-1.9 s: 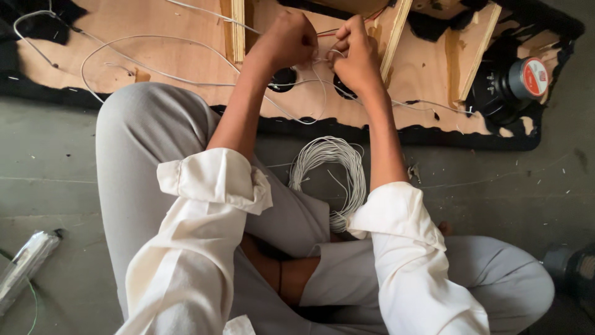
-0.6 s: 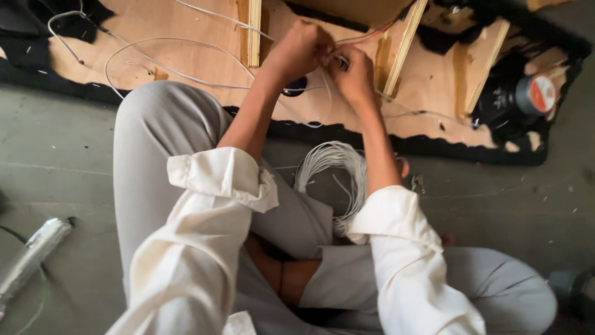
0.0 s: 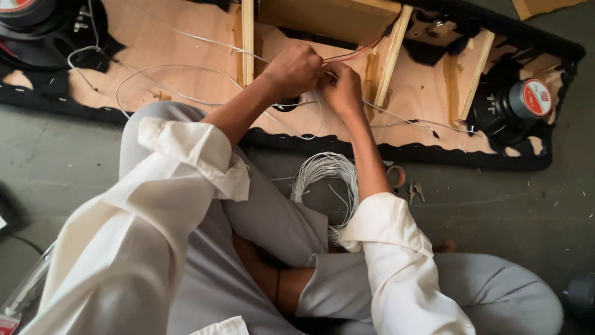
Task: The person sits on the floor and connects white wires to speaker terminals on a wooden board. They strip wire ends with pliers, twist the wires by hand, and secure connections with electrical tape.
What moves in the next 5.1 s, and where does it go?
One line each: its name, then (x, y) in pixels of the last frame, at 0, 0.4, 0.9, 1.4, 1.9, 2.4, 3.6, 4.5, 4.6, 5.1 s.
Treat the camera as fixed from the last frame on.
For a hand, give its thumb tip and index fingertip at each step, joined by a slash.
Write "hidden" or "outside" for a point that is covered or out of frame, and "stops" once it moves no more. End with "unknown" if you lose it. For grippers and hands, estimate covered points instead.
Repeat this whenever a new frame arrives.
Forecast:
short white wire: (372, 106) (379, 102) (376, 106) (382, 110) (387, 124) (373, 128) (376, 118) (385, 123) stops
red and black wire pair: (353, 52) (355, 51) (358, 51) (361, 54) (369, 51) (367, 51) (341, 61) (341, 58) stops
left hand: (316, 72)/(310, 71) (312, 76)/(309, 73) (318, 65)/(316, 66) (315, 67)/(315, 67) (326, 75)/(323, 68) (325, 75)/(321, 69) (326, 73)/(321, 69) (324, 66)/(319, 62) (317, 70)/(317, 67) (316, 65)/(323, 67)
right hand: (323, 76)/(322, 70) (323, 76)/(325, 73) (326, 75)/(326, 71) (327, 75)/(327, 74) (333, 75)/(332, 65) (334, 71)/(329, 68) (325, 80)/(345, 57) stops

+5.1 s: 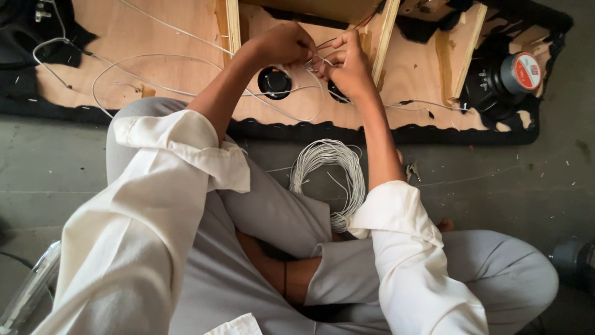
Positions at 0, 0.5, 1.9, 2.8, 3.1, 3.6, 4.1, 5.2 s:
roll of black electrical tape: (400, 157) (400, 157) (400, 157) (404, 122) (404, 124) (410, 113) (411, 103) (414, 110)
short white wire: (389, 105) (388, 103) (396, 94) stops
red and black wire pair: (330, 42) (331, 38) (340, 41) (362, 53) stops
long white wire: (184, 32) (179, 32) (190, 37) (224, 46) stops
left hand: (303, 54)/(310, 56) (307, 48)/(304, 49) (304, 38)/(304, 32) (397, 124)/(399, 111) (398, 136)/(412, 109) (372, 119)/(380, 114) (372, 110)/(372, 116) (352, 82)/(350, 81)
right hand: (323, 65)/(336, 44) (323, 65)/(335, 45) (406, 109)/(410, 111) (414, 129)/(407, 133) (420, 124)/(410, 136) (420, 131)/(424, 123) (414, 112)/(418, 108) (428, 119)/(428, 120)

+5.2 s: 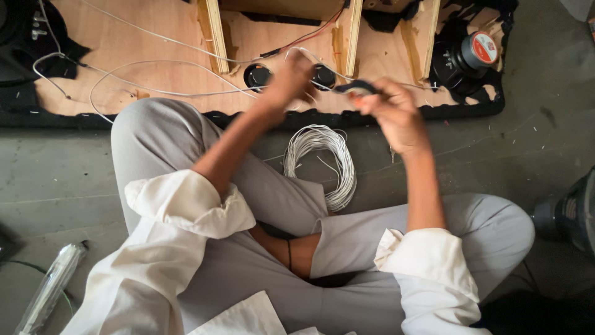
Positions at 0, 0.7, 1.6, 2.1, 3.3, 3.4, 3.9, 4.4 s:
roll of black electrical tape: (363, 89) (357, 104) (346, 109) hidden (372, 101) stops
short white wire: (342, 76) (342, 76) (342, 76) (342, 76) (342, 76) (342, 76) (305, 76) (307, 72)
red and black wire pair: (305, 37) (305, 37) (305, 37) (305, 37) (305, 37) (299, 31) (285, 27) (310, 4)
long white wire: (163, 37) (163, 37) (163, 37) (163, 37) (163, 37) (137, 38) (124, 35) (134, 38)
strip of black tape: (342, 88) hidden hidden hidden (371, 49) (370, 18) (270, 36) (267, 45)
left hand: (306, 66)/(304, 65) (340, 105)/(343, 101) (333, 109)/(331, 104) (344, 136)/(349, 110) (259, 45)/(261, 45) (246, 33)/(244, 35) (270, 56)/(259, 52) (277, 48)/(253, 38)
right hand: (372, 98)/(374, 99) (367, 105)/(366, 78) (352, 104)/(345, 105) (374, 81)/(370, 82) (367, 49)/(366, 52) (368, 34)/(369, 26) (274, 43)/(273, 34) (278, 44)/(270, 41)

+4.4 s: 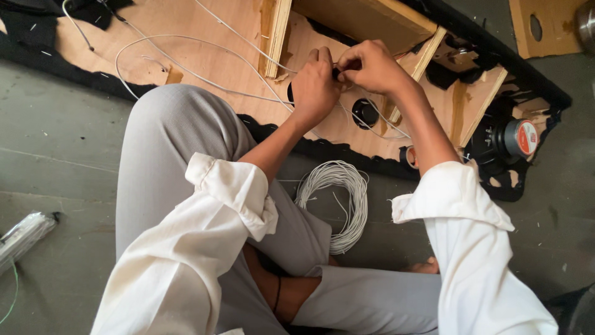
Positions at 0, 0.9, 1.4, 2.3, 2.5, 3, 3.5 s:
short white wire: (381, 117) (385, 119) (386, 120) (367, 120) stops
long white wire: (232, 31) (298, 16) (302, 20) hidden hidden hidden hidden
left hand: (345, 79)/(328, 62) (339, 74)/(337, 74) (342, 77)/(342, 74) (343, 64)/(343, 61) (330, 65)/(330, 63) (337, 67)/(332, 73) (342, 64)/(336, 71)
right hand: (346, 75)/(339, 69) (353, 71)/(356, 32) (356, 75)/(357, 34) (356, 70)/(351, 61) (353, 74)/(352, 65) (354, 64)/(351, 60) (351, 70)/(350, 65)

